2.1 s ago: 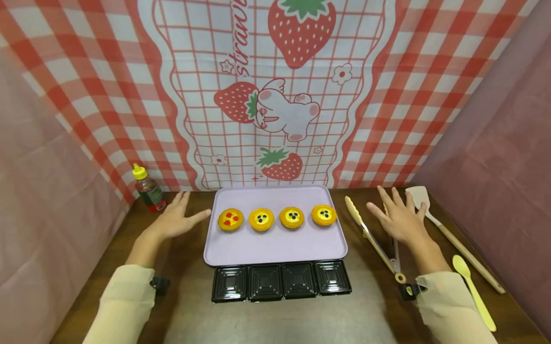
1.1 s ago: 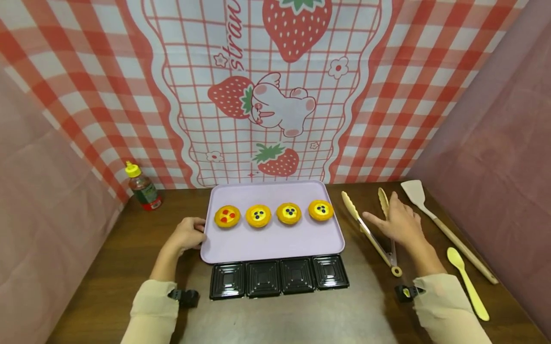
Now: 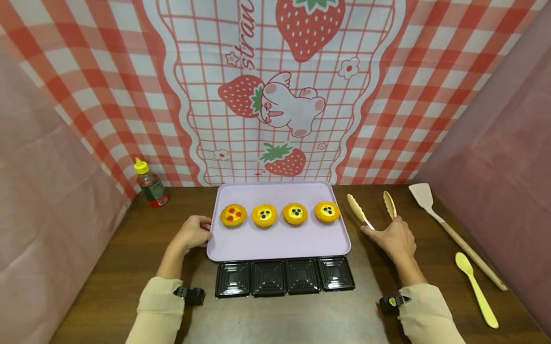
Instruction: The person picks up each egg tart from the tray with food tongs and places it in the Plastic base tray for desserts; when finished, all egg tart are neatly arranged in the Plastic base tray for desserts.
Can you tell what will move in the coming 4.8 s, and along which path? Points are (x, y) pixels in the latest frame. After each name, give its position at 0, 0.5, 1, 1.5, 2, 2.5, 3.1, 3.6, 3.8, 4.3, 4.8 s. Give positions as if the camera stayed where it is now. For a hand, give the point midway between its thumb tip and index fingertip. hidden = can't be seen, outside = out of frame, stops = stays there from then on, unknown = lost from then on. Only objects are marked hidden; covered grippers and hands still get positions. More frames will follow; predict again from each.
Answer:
yellow-tipped food tongs: (384, 232) (386, 220) (369, 219) (361, 222) (361, 224) (365, 224) (387, 256) (391, 279) (388, 281) (386, 284) (382, 283)
blueberry egg tart: (327, 211) (327, 211) (327, 211) (327, 211) (327, 211) (329, 211) (340, 239) (340, 262) (337, 265) stops
right hand: (377, 227) (379, 218) (361, 215) (351, 221) (350, 222) (354, 222) (372, 253) (376, 277) (373, 280) stops

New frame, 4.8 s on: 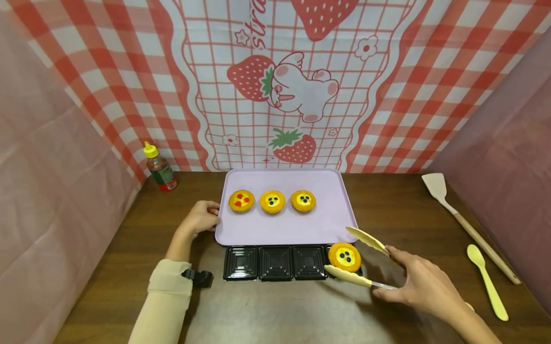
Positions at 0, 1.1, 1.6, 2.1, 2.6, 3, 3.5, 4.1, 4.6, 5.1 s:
yellow-tipped food tongs: (391, 272) (355, 211) (342, 207) (339, 209) (340, 209) (343, 210) (354, 223) (363, 248) (358, 262) (357, 262)
blueberry egg tart: (303, 201) (303, 201) (303, 201) (303, 201) (304, 200) (303, 200) (306, 216) (310, 240) (309, 256) (310, 258)
right hand: (379, 270) (345, 209) (333, 203) (329, 207) (330, 207) (333, 209) (342, 224) (349, 249) (344, 263) (343, 265)

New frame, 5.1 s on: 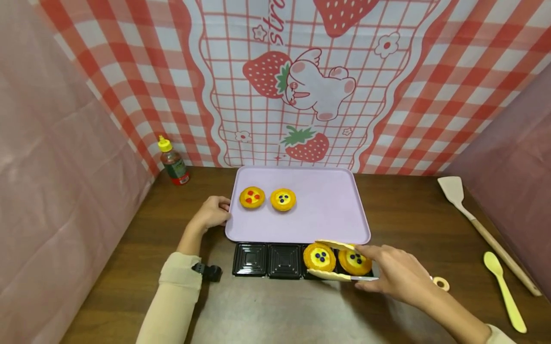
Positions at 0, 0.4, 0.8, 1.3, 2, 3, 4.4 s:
yellow-tipped food tongs: (368, 265) (368, 264) (369, 259) (360, 219) (327, 195) (317, 200) (332, 218)
blueberry egg tart: (283, 200) (283, 200) (283, 200) (283, 200) (283, 200) (283, 199) (289, 216)
right hand: (354, 266) (354, 263) (355, 257) (350, 217) (317, 197) (308, 202) (320, 221)

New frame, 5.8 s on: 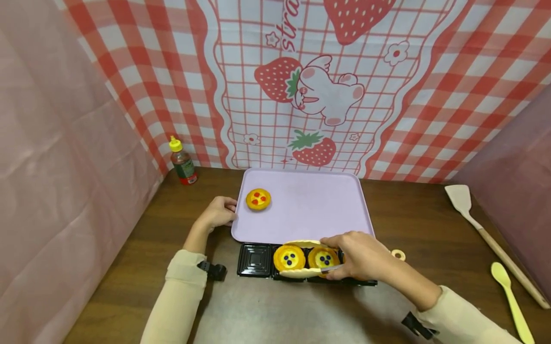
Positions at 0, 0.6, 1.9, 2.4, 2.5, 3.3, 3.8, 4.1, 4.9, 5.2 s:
yellow-tipped food tongs: (332, 258) (333, 253) (292, 204) (287, 202) (287, 202) (290, 200) (297, 211) (299, 223) (300, 244) (294, 252)
strawberry egg tart: (258, 199) (258, 199) (258, 199) (258, 199) (258, 199) (260, 198) (261, 209) (259, 219) (254, 244) (252, 254)
right hand: (322, 258) (324, 253) (286, 203) (281, 203) (281, 203) (283, 204) (289, 212) (290, 224) (289, 246) (284, 253)

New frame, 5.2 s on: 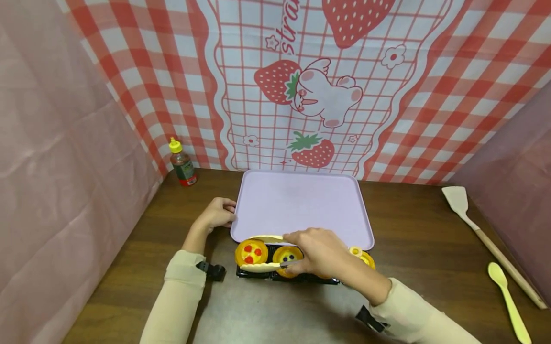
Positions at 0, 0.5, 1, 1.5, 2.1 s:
yellow-tipped food tongs: (294, 252) (292, 255) (291, 255) (307, 244) (389, 220)
right hand: (283, 253) (281, 257) (283, 255) (297, 244) (378, 219)

